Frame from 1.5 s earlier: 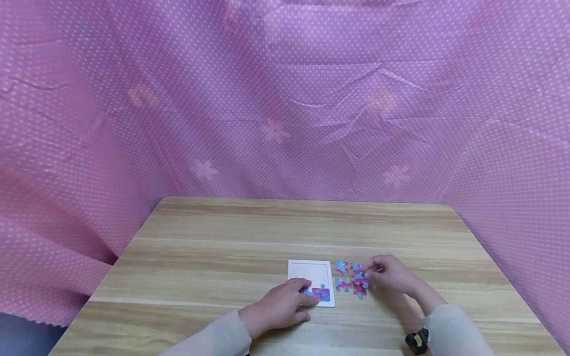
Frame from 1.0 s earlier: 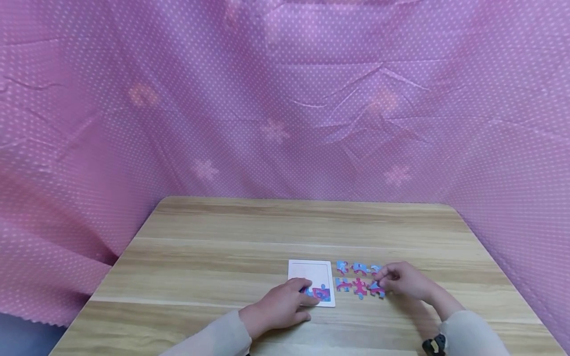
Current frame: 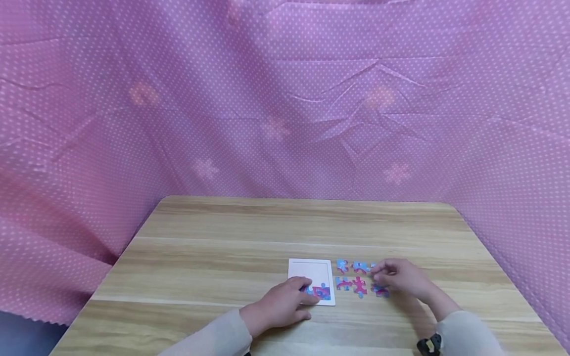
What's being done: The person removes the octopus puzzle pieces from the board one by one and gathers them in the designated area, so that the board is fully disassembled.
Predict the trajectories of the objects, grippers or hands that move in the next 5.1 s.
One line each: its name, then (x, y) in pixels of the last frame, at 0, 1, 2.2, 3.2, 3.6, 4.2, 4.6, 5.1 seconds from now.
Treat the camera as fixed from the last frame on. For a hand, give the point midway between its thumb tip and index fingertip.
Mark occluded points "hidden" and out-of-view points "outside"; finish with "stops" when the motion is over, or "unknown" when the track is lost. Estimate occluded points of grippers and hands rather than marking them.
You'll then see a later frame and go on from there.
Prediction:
blue corner puzzle piece: hidden (299, 291) (298, 293) (299, 292) (308, 290) (338, 299) (344, 305) (344, 308)
left hand: (311, 308) (293, 283) unknown
right hand: (368, 276) (305, 280) (294, 285) (296, 283) (306, 278) (335, 288) (340, 295) (340, 292)

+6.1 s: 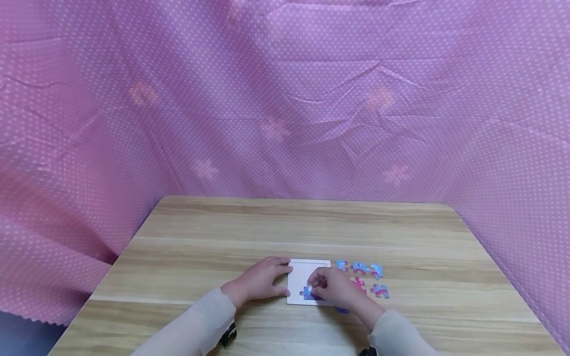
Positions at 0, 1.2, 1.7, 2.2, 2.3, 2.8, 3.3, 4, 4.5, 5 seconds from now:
blue and magenta puzzle piece: (309, 293) (317, 291) (343, 294) (359, 307) (360, 308) stops
right hand: (306, 288) (314, 286) (341, 287) (356, 299) (357, 301) (358, 303) (338, 289) (315, 284) (317, 283) (321, 283)

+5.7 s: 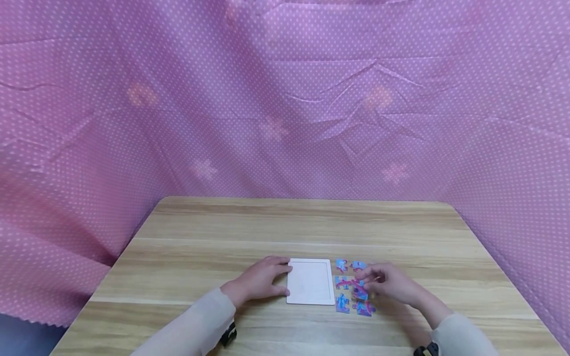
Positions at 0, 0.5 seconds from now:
pink and blue corner puzzle piece: (361, 292) (380, 306)
right hand: (356, 283) (374, 296)

